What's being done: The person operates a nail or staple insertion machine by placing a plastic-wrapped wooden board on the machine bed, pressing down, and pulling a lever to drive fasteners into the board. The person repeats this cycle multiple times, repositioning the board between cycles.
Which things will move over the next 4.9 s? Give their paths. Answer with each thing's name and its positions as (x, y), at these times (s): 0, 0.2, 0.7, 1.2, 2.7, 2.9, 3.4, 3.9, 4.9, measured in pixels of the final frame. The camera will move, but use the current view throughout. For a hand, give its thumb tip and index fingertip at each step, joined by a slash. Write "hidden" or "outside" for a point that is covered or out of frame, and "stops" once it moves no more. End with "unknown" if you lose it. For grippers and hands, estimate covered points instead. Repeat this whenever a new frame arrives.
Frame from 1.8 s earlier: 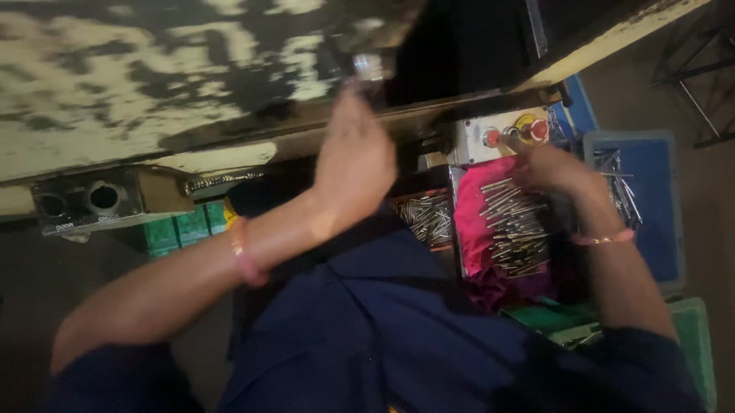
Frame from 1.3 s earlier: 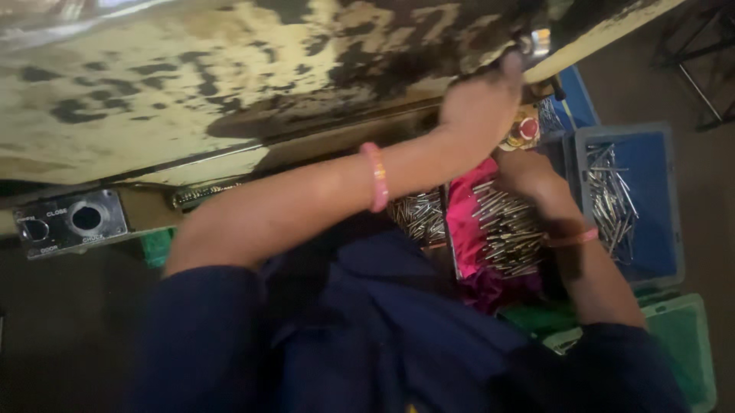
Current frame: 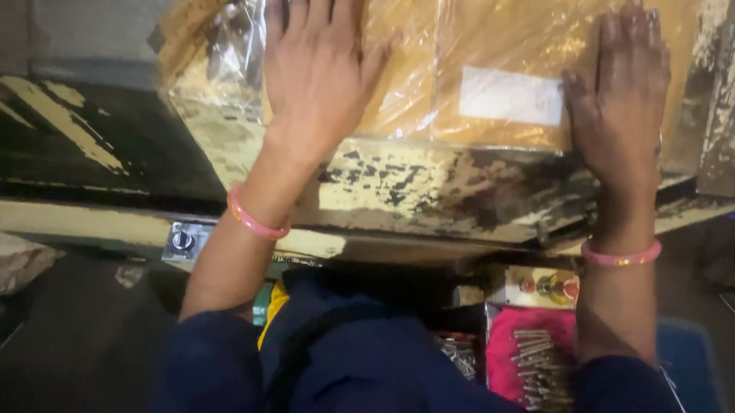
right hand: (566, 73)/(614, 7) (561, 76)/(605, 11) (556, 80)/(595, 19) (556, 76)/(592, 21) (552, 83)/(588, 23) stops

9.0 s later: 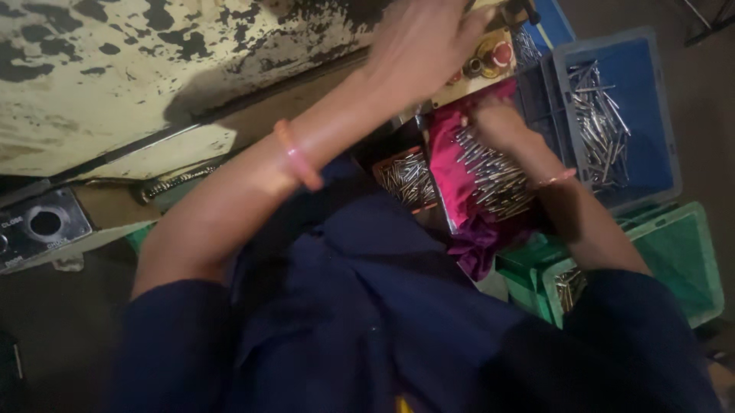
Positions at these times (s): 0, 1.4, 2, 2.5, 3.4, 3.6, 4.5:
sliding machine door with plastic-wrapped cardboard cover: (207, 63) outside outside outside outside outside outside
small steel pin: hidden (497, 115) outside outside hidden hidden hidden
black rotary selector knob: hidden outside outside outside outside outside (26, 248)
left hand: (498, 9)/(478, 5) (248, 25)/(253, 4) (129, 136)/(154, 134) (165, 158)/(182, 152) (174, 165)/(192, 163) (191, 161)/(203, 156) (61, 235)/(62, 248)
right hand: (475, 132)/(469, 123) (486, 114)/(490, 112) outside outside outside outside outside

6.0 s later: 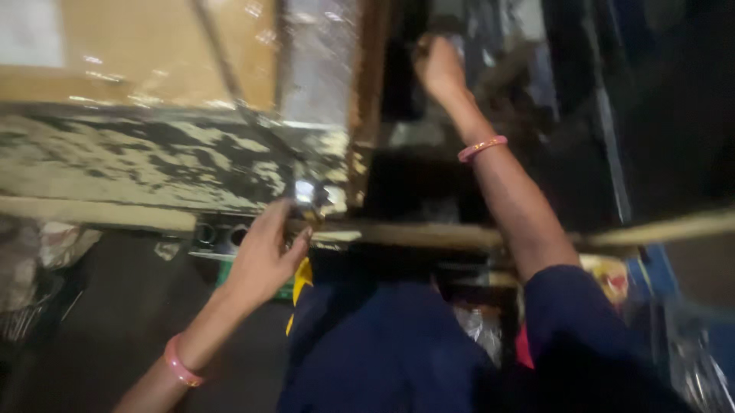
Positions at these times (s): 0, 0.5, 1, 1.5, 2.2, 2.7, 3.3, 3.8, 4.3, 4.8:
sliding machine door with plastic-wrapped cardboard cover: (172, 103) (257, 144) (331, 161) (440, 172) (467, 99) stops
left hand: (303, 234)/(284, 209) (310, 217)/(247, 190) (424, 232)/(386, 189) (568, 208)/(570, 187) (632, 253)/(632, 238) (555, 239)/(548, 210) (435, 68)/outside (444, 72)/outside (440, 74)/outside (437, 74)/outside
right hand: (412, 51)/(418, 54) (570, 246)/(573, 240) (592, 289)/(589, 251) (574, 298)/(570, 250) (636, 271)/(638, 243) (700, 122)/(716, 96) (608, 93)/(647, 30) (619, 100)/(656, 30) (615, 93)/(643, 30) (618, 95)/(641, 34)

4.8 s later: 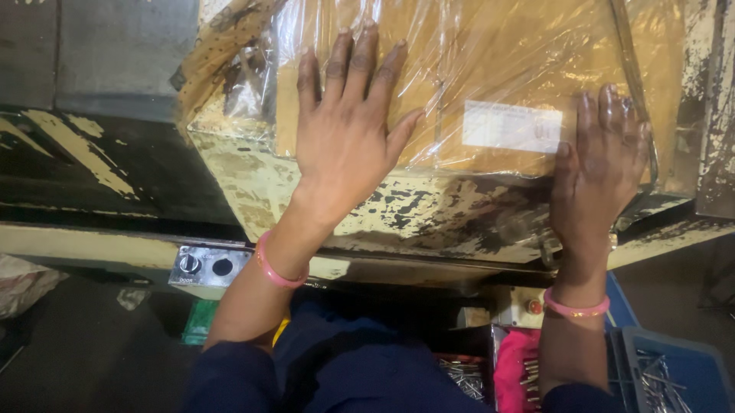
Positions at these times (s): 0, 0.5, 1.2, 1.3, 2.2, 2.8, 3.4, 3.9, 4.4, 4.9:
right hand: (568, 139)/(582, 93) (568, 137)/(582, 93) (569, 134)/(577, 94) (569, 135)/(578, 94) (575, 138)/(587, 93) (579, 135)/(585, 92) (581, 138)/(588, 89) (587, 137)/(593, 95) unknown

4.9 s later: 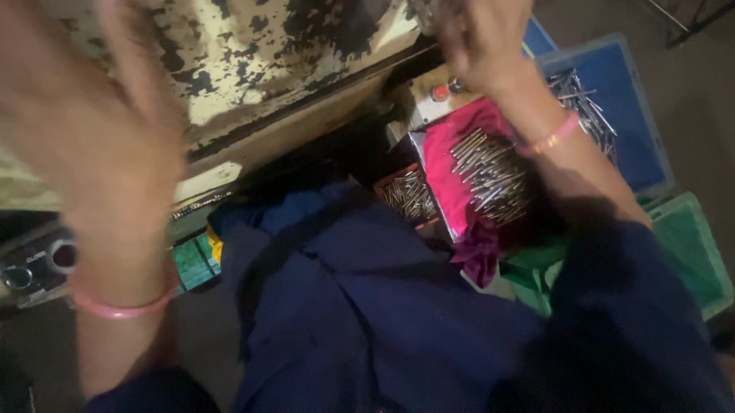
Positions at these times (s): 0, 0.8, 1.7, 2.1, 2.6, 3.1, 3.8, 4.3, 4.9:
sliding machine door with plastic-wrapped cardboard cover: (241, 63) (234, 55) (33, 26) outside outside outside outside outside (20, 16)
small steel pin: hidden (482, 145) (439, 32) (242, 65) outside outside outside outside hidden
left hand: (119, 53)/outside (508, 19)/outside (376, 14)/(378, 10) (134, 121)/(166, 139) (171, 163)/(187, 167) (196, 179)/(201, 178) (189, 186)/(198, 183) (195, 191)/(205, 186) (170, 178)/(145, 177)
right hand: (448, 41)/(444, 30) (483, 151)/(478, 142) (454, 35)/(451, 28) (264, 56)/(254, 49) outside outside outside outside outside

